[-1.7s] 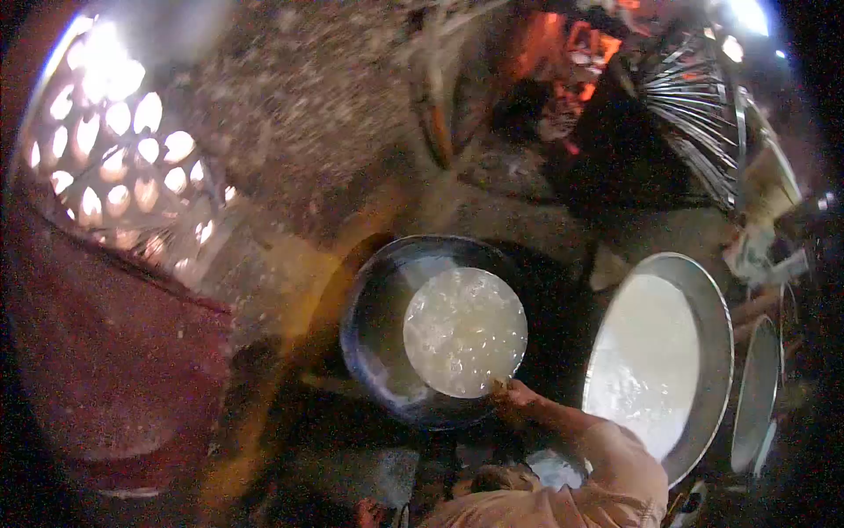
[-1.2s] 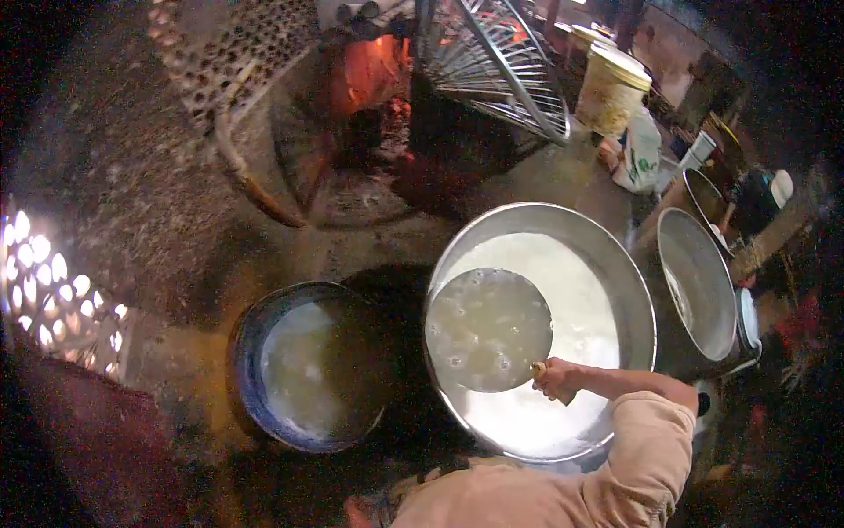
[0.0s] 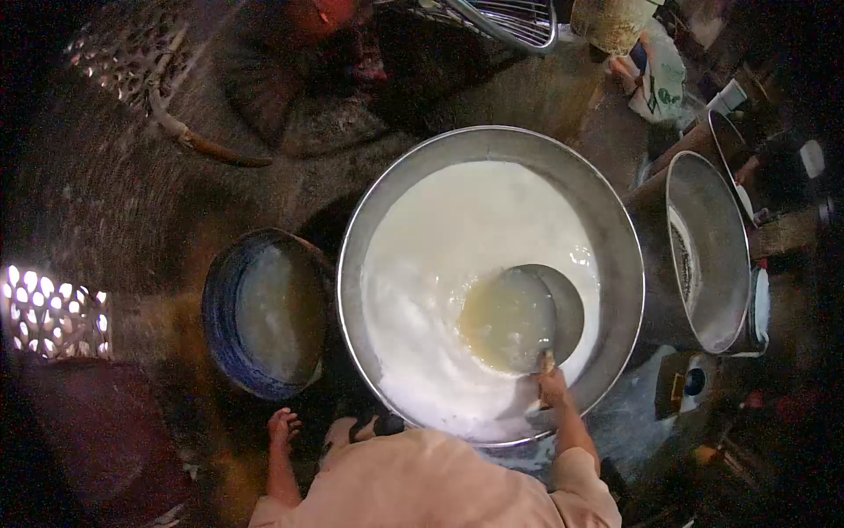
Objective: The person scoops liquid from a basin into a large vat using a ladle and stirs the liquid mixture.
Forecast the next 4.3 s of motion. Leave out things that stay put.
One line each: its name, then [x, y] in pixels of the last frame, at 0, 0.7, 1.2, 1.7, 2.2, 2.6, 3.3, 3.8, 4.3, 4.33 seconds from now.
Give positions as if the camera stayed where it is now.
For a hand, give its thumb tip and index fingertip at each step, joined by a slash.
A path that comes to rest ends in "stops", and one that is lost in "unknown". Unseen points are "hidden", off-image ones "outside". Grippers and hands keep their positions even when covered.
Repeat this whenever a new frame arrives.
large round metal ladle: [530, 318] [452, 253] [413, 294] [489, 357] [552, 397] [571, 309] [458, 355] [396, 316] [430, 319] [434, 323]
left hand: [288, 411]/[288, 409] [307, 413]/[308, 407] [305, 435]/[310, 435] [311, 405]/[316, 401] [343, 432]/[345, 428] [342, 445]/[346, 443] [329, 411]/[333, 405] [321, 401]/[322, 395] [315, 417]/[318, 413] [316, 417]/[318, 412]
right hand: [539, 376]/[540, 378] [506, 305]/[515, 292] [454, 321]/[442, 299] [518, 382]/[515, 368] [602, 414]/[609, 410] [599, 351]/[606, 341] [492, 395]/[500, 388] [453, 368]/[462, 349] [471, 340]/[473, 330] [475, 345]/[477, 335]

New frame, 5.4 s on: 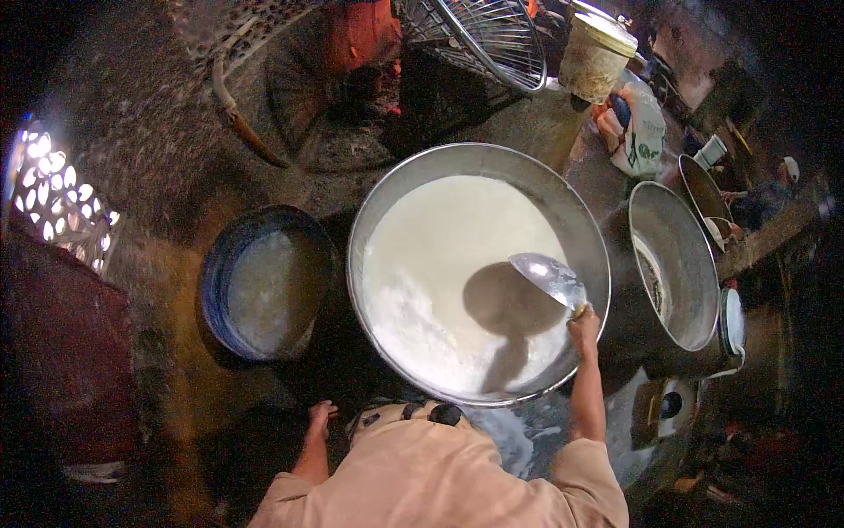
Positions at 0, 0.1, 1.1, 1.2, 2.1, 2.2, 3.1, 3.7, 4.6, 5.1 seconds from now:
large round metal ladle: [550, 280] [535, 286] [416, 301] [417, 276] [467, 318] [486, 336] [518, 290] [440, 316] [432, 270] [485, 339]
left hand: [332, 406]/[330, 401] [333, 408]/[330, 403] [312, 368]/[312, 365] [311, 369]/[311, 366] [316, 376]/[321, 374] [323, 371]/[325, 368] [330, 399]/[330, 394] [319, 374]/[323, 370] [313, 390]/[315, 389] [324, 374]/[328, 370]
right hand: [575, 321]/[582, 310] [561, 323]/[565, 317] [462, 343]/[469, 331] [469, 315]/[474, 304] [494, 340]/[492, 331] [510, 356]/[508, 347] [547, 323]/[550, 320] [468, 356]/[476, 349] [468, 285]/[468, 280] [513, 360]/[516, 353]

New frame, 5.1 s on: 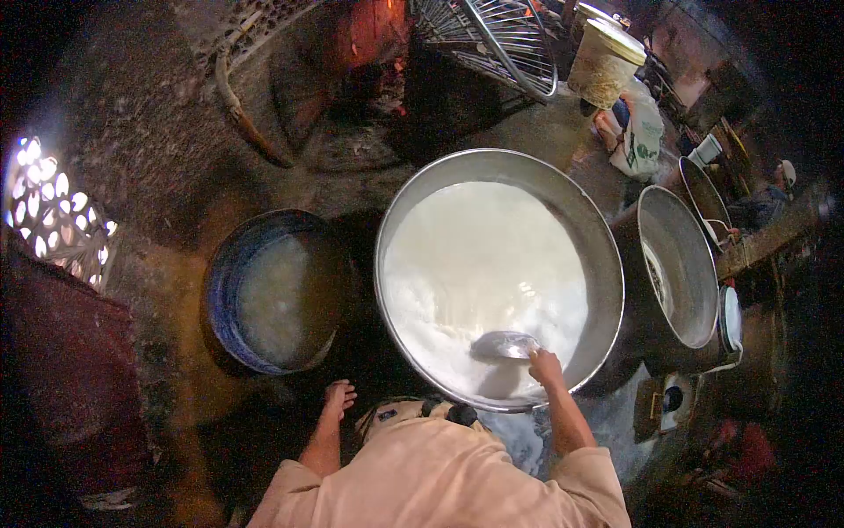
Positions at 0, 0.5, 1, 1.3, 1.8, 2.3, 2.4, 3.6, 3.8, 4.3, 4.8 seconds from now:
large round metal ladle: [506, 346] [569, 306] [519, 308] [483, 324] [456, 308] [455, 272] [459, 284] [559, 289] [531, 305] [473, 331] [459, 278]
left hand: [345, 386]/[348, 382] [364, 409]/[361, 402] [357, 410]/[351, 406] [349, 392]/[347, 388] [336, 380]/[336, 377] [327, 399]/[329, 397] [327, 401]/[330, 399] [353, 409]/[354, 405] [352, 412]/[349, 406] [341, 393]/[340, 388] [329, 386]/[330, 386]
right hand: [535, 365]/[536, 358] [606, 345]/[611, 331] [547, 341]/[550, 337] [511, 360]/[516, 353] [507, 348]/[511, 335] [492, 290]/[493, 282] [497, 300]/[498, 294] [586, 325]/[588, 321] [560, 338]/[562, 334] [502, 367]/[506, 362] [515, 311]/[517, 299]

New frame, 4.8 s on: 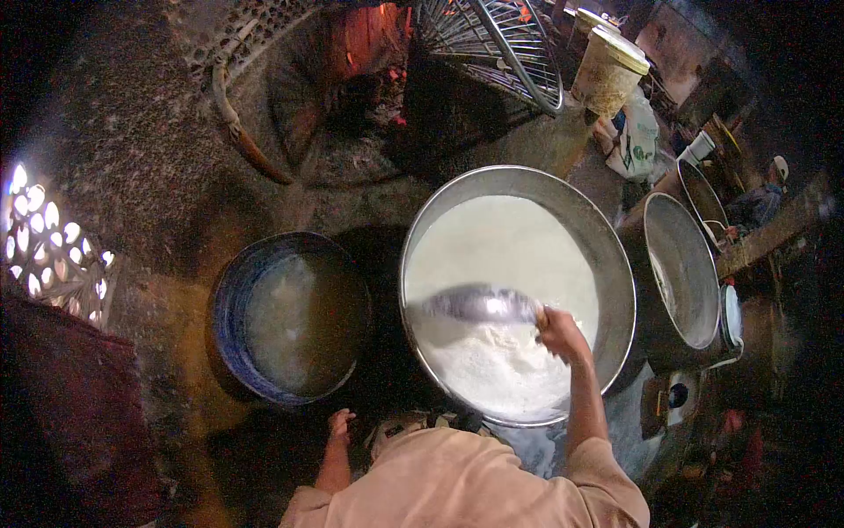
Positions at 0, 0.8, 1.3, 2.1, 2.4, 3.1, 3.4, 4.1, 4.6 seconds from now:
large round metal ladle: [484, 305] [510, 341] [568, 368] [532, 331] [500, 348] [479, 269] [478, 304] [553, 370] [583, 302]
left hand: [348, 410]/[349, 409] [349, 418]/[350, 413] [374, 429]/[373, 423] [363, 436]/[362, 435] [365, 424]/[360, 420] [344, 426]/[346, 418] [345, 430]/[347, 429] [369, 419]/[370, 415] [374, 434]/[375, 430]
right hand: [540, 336]/[541, 323] [539, 358]/[541, 352] [610, 382]/[612, 377] [559, 361]/[561, 358] [529, 380]/[532, 376] [525, 295]/[526, 283] [519, 322]/[515, 311] [585, 387]/[587, 379] [609, 337]/[614, 330]

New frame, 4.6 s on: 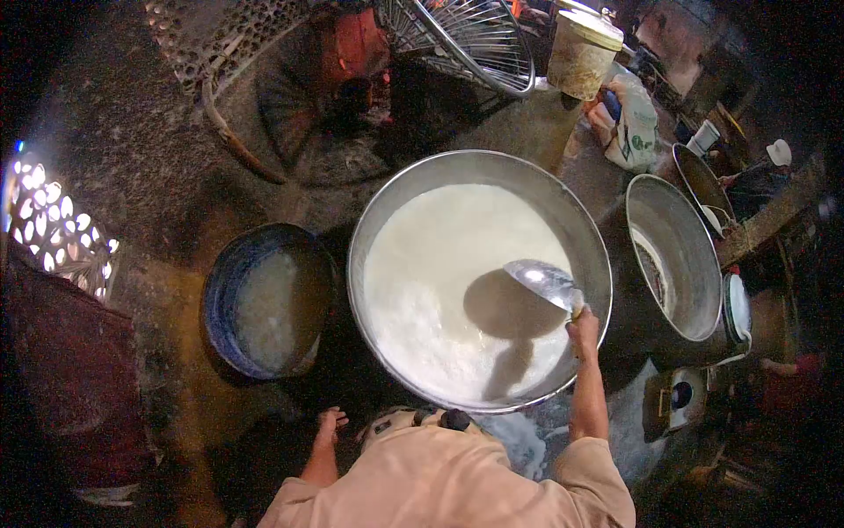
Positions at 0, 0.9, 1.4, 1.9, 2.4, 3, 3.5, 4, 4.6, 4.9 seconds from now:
large round metal ladle: [543, 284] [442, 342] [354, 258] [283, 282] [295, 295] [274, 325] [306, 278] [442, 280] [456, 299] [476, 299]
left hand: [335, 411]/[338, 408] [307, 389]/[311, 388] [297, 414]/[307, 411] [282, 452]/[288, 451] [270, 468]/[278, 469] [256, 472]/[264, 472] [277, 444]/[284, 442] [308, 439]/[315, 439] [293, 433]/[294, 432] [293, 424]/[297, 423]
right hand: [574, 321]/[580, 314] [475, 377]/[481, 371] [406, 332]/[410, 314] [311, 308]/[313, 311] [313, 296]/[317, 294] [294, 358]/[297, 362] [347, 305]/[353, 307] [475, 330]/[477, 330] [462, 352]/[463, 354] [489, 345]/[490, 352]

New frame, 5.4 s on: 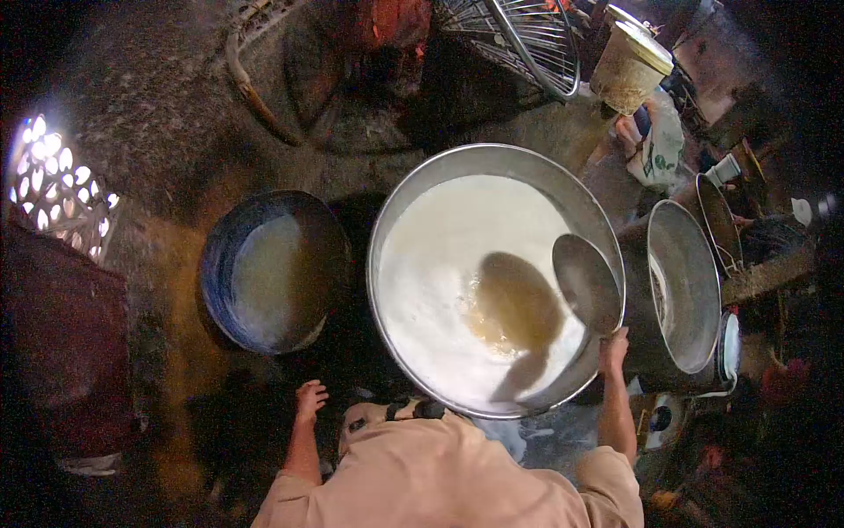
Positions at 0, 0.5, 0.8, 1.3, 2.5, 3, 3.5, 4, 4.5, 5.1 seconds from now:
large round metal ladle: [587, 284] [439, 221] [438, 255] [480, 327] [538, 312] [469, 332] [443, 249] [458, 290] [512, 354] [574, 288]
left hand: [315, 384]/[318, 381] [297, 386]/[300, 383] [291, 395]/[295, 396] [300, 374]/[304, 372] [330, 406]/[335, 403] [334, 374]/[338, 371] [326, 368]/[329, 365] [317, 385]/[322, 382] [333, 371]/[337, 366] [342, 394]/[344, 391]
right hand: [607, 333]/[612, 330] [477, 250]/[473, 226] [479, 282]/[462, 255] [507, 350]/[510, 340] [565, 348]/[569, 343] [501, 375]/[507, 367] [498, 292]/[500, 274] [496, 314]/[487, 296] [548, 378]/[544, 362] [601, 331]/[607, 319]

